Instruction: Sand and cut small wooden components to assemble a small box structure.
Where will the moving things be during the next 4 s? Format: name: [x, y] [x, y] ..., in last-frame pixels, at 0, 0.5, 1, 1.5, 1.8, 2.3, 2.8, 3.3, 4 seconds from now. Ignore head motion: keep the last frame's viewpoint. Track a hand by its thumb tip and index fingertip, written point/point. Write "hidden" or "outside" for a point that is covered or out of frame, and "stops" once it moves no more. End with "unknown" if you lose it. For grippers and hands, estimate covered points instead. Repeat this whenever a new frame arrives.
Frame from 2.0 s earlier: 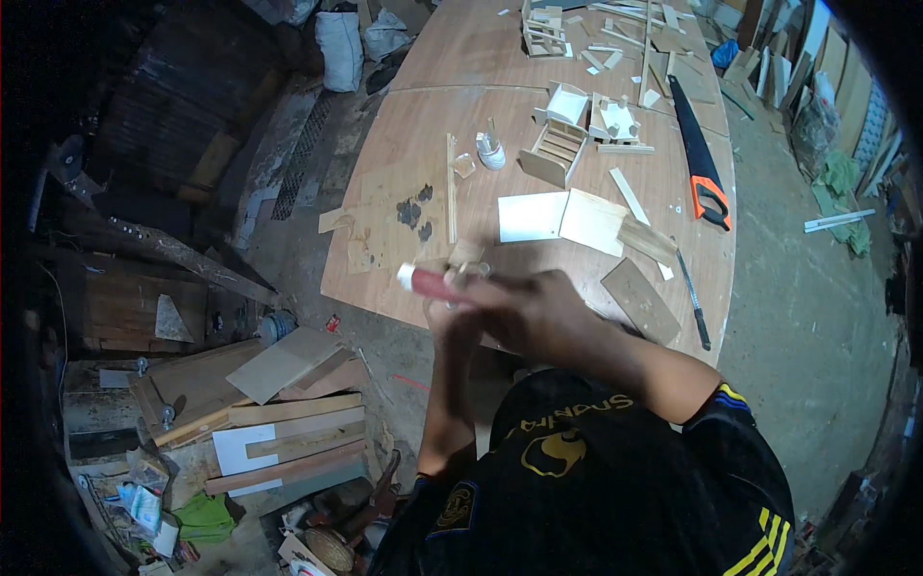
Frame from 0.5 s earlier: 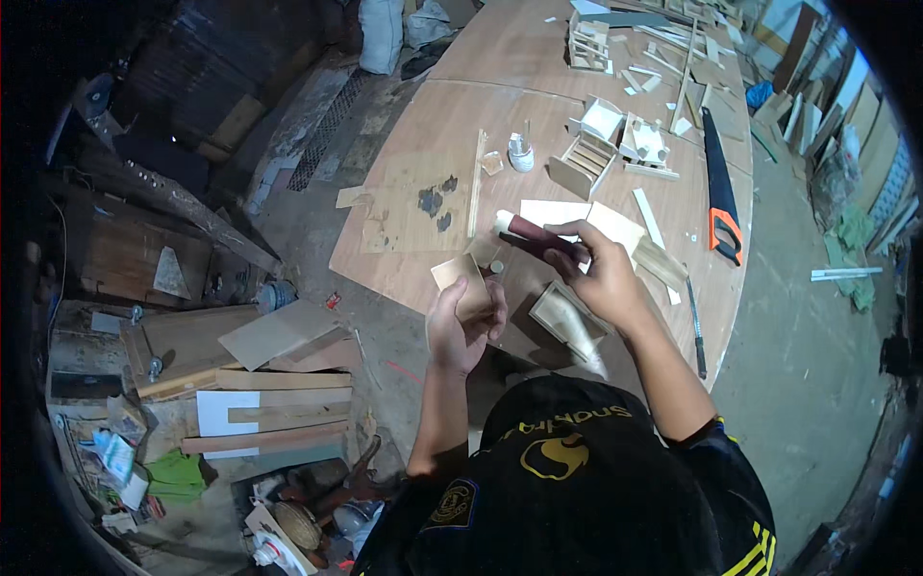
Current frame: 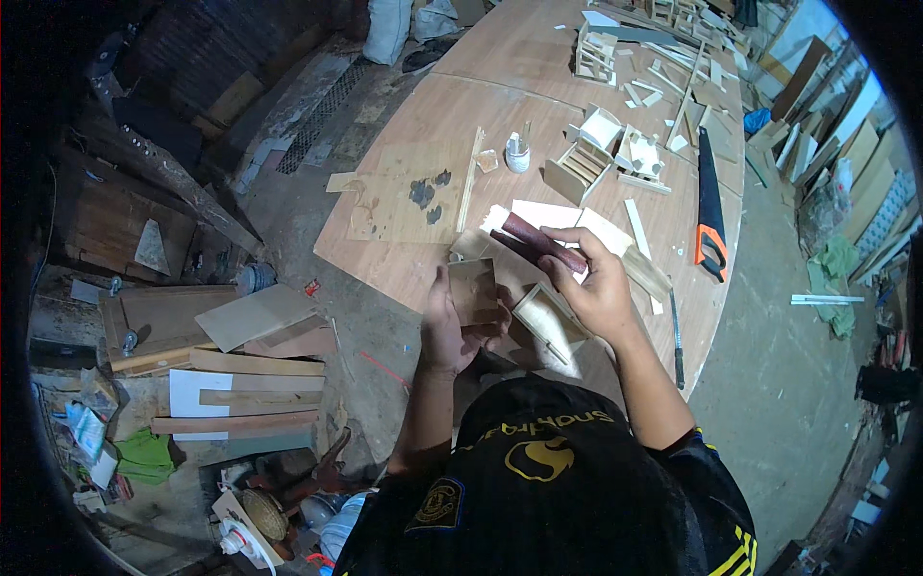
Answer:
maroon sandpaper-wrapped sanding block: [539, 240] [573, 258] [550, 289] [557, 318] [522, 371] [638, 393] [666, 410] stops
small square plywood panel: [473, 291] [518, 310] [512, 320] [485, 320] [505, 308] [533, 314] [549, 319] [553, 321] [555, 325]
left hand: [444, 266]/[492, 272] [495, 280]/[541, 300] [494, 287]/[535, 310] [475, 298]/[503, 310] [491, 302]/[496, 307] [535, 310]/[524, 306] [554, 319]/[547, 313] [555, 322]/[546, 319] [560, 328]/[549, 323]
right hand: [552, 265]/[550, 236] [573, 282]/[585, 270] [563, 317]/[571, 291] [547, 338]/[564, 323] [515, 387]/[540, 377] [629, 405]/[644, 400] [655, 420]/[666, 416] stops

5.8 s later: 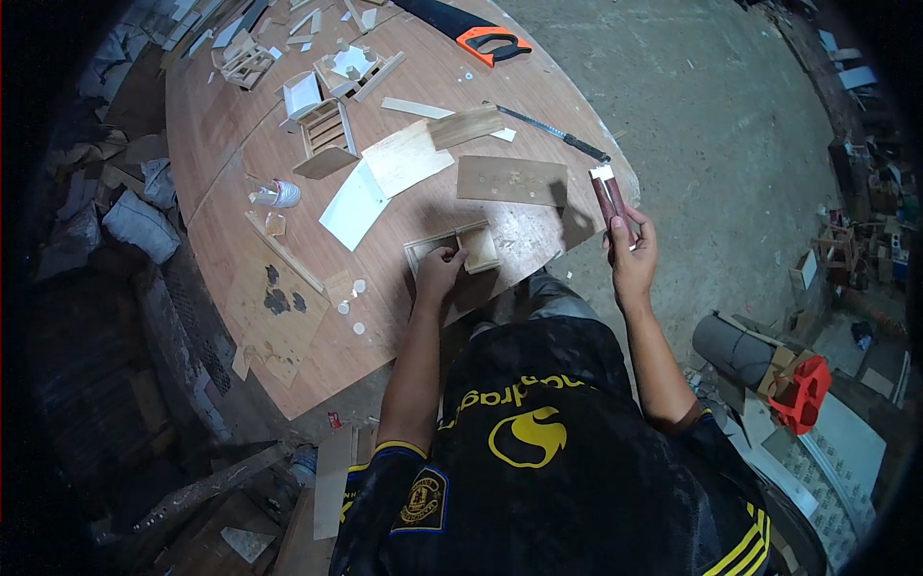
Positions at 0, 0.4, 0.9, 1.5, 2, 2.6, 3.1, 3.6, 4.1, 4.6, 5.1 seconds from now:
maroon sandpaper-wrapped sanding block: hidden [608, 202] [606, 199] [594, 191] [531, 186] [515, 178] [494, 182] [503, 187] [518, 187] [522, 187] [527, 184]
small square plywood panel: [459, 246] [461, 246] [461, 247] [458, 250] [426, 274] [418, 328] [418, 317] [424, 309] [435, 278] [449, 260] [461, 280]
left hand: [466, 251]/[452, 254] [468, 250]/[453, 253] [467, 249]/[451, 254] [457, 252]/[451, 260] [421, 282]/[417, 287] [415, 340]/[423, 339] [417, 321]/[411, 302] [403, 306]/[414, 296] [439, 284]/[432, 288] [444, 260]/[441, 262] [444, 282]/[447, 278]

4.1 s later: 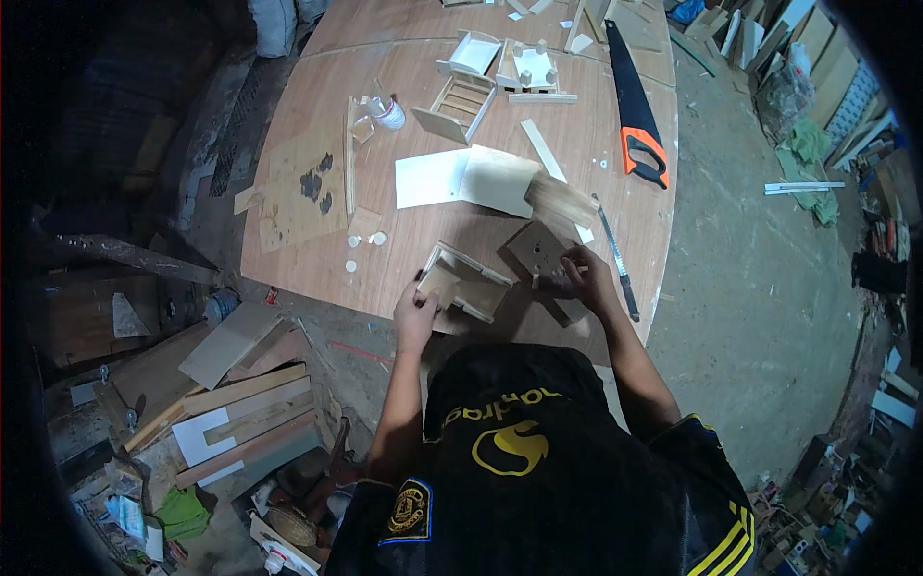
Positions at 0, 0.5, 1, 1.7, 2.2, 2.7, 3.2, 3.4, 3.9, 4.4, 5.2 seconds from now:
small square plywood panel: [438, 285] [460, 281] [454, 305] [428, 303] [381, 268] [406, 267] [400, 265] [386, 264] [425, 274] [494, 250] [474, 276]
rectangular wood-grain plank: [561, 200] [561, 200] [561, 200] [561, 200] [561, 200] [561, 200] [561, 200] [562, 198] [520, 215] [522, 264] [499, 280]
left hand: [437, 292]/[429, 290] [456, 279]/[453, 276] [442, 296]/[446, 294] [413, 300]/[421, 302] [364, 265]/[369, 268] [389, 260]/[395, 263] [384, 268]/[388, 269] [373, 273]/[379, 272] [409, 286]/[415, 286] [477, 259]/[478, 266] [453, 267]/[452, 269]
right hand: [565, 262]/[567, 257] [577, 283]/[576, 279] [526, 297]/[525, 280] [430, 316]/[437, 303] [413, 313]/[420, 312] [436, 317]/[442, 300] [500, 277]/[505, 258] [545, 230]/[559, 204] [522, 244]/[545, 207] [509, 306]/[549, 258] [518, 311]/[519, 258]

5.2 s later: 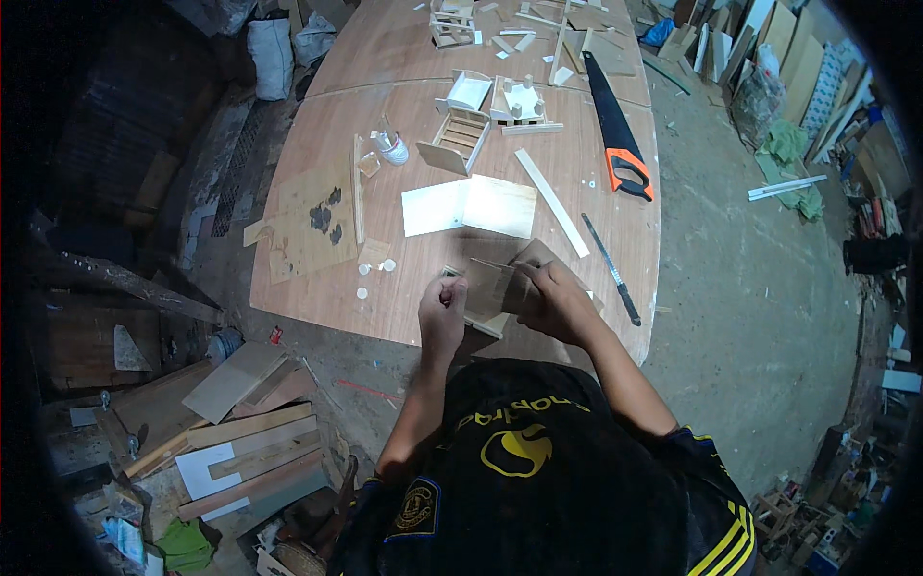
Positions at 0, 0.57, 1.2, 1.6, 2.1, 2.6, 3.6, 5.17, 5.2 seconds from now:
small square plywood panel: [483, 289] [491, 286] [460, 284] [415, 312] [400, 300] [388, 278] [390, 276] [399, 281] [398, 281]
rectangular wood-grain plank: [508, 288] [516, 288] [507, 284] [521, 311] [481, 315] [485, 326] [513, 329] stops
left hand: [464, 281]/[462, 284] [475, 281]/[471, 285] [444, 288]/[447, 286] [409, 315]/[410, 312] [395, 297]/[399, 289] [387, 279]/[390, 274] [391, 272]/[397, 270] [399, 276]/[402, 277] [398, 275]/[402, 277]
right hand: [527, 320]/[524, 269] [535, 323]/[530, 267] [533, 321]/[539, 266] [534, 324]/[542, 303] [491, 334]/[503, 330] [484, 346]/[496, 347] [510, 348]/[525, 342] [510, 346]/[527, 335] [510, 345]/[528, 334]

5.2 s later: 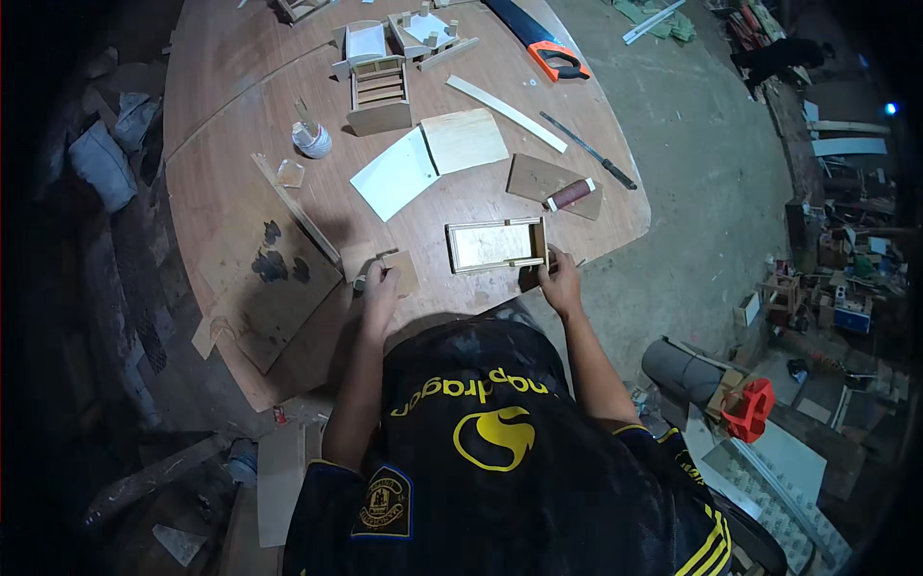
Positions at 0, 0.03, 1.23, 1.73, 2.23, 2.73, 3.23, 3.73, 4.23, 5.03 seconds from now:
small square plywood panel: [398, 274] [397, 273] [386, 270] [385, 267] [385, 266] [383, 266] [384, 271] [383, 285] stops
left hand: [396, 268]/[398, 268] [396, 268]/[398, 268] [386, 264]/[388, 262] [385, 262]/[386, 261] [383, 261]/[385, 261] [383, 261]/[385, 262] [382, 267]/[384, 269] [376, 286]/[378, 285] [379, 281]/[379, 280] [376, 278]/[377, 277]
right hand: [542, 266]/[548, 247] [542, 266]/[548, 247] [551, 231]/[551, 222] [551, 230]/[552, 222] [550, 230]/[550, 224] [548, 229]/[549, 216] [547, 230]/[548, 218] [565, 229]/[566, 216] [550, 246]/[555, 228] [549, 241]/[555, 229]

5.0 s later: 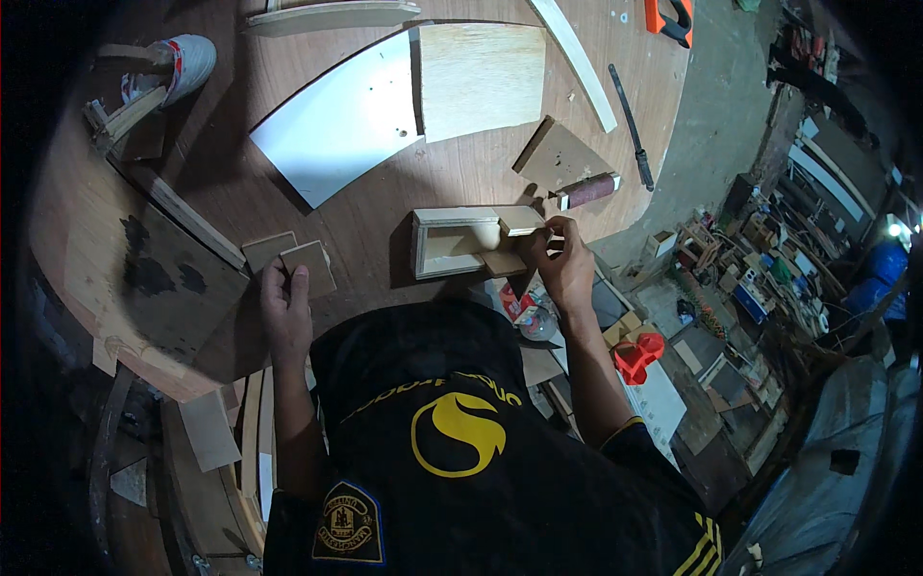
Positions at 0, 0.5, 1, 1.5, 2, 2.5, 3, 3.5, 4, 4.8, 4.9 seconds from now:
small square plywood panel: [309, 271] [306, 268] [301, 268] [315, 226] [339, 247] [366, 270] [366, 270] [366, 270] [366, 270] hidden hidden
rectangular wood-grain plank: [532, 256] [532, 257] [543, 256] [575, 360] [575, 411] [601, 404] [618, 391] [649, 358] [649, 264] [634, 164] [633, 165]
thin black-handled saw blade: [632, 127] [632, 127] [632, 127] [632, 127] [632, 127] [632, 127] [632, 127] [632, 127] [623, 127] [683, 166] [688, 171]
left hand: [299, 268]/[299, 257] [296, 265]/[296, 257] [292, 266]/[291, 256] [324, 233]/[309, 225] [478, 317]/[478, 287] [624, 388]/[627, 376] [635, 374]/[639, 362] [674, 335]/[677, 318] [665, 235]/[662, 221] [644, 136]/[641, 126] [642, 134]/[640, 124]
right hand: [540, 238]/[552, 224] [541, 238]/[550, 226] [562, 239]/[573, 230] [626, 340]/[638, 323] [611, 393]/[623, 376] [622, 387]/[629, 376] [638, 379]/[642, 365] [674, 338]/[680, 327] [632, 172]/[643, 152] [680, 202]/[682, 177] [683, 205]/[687, 180]

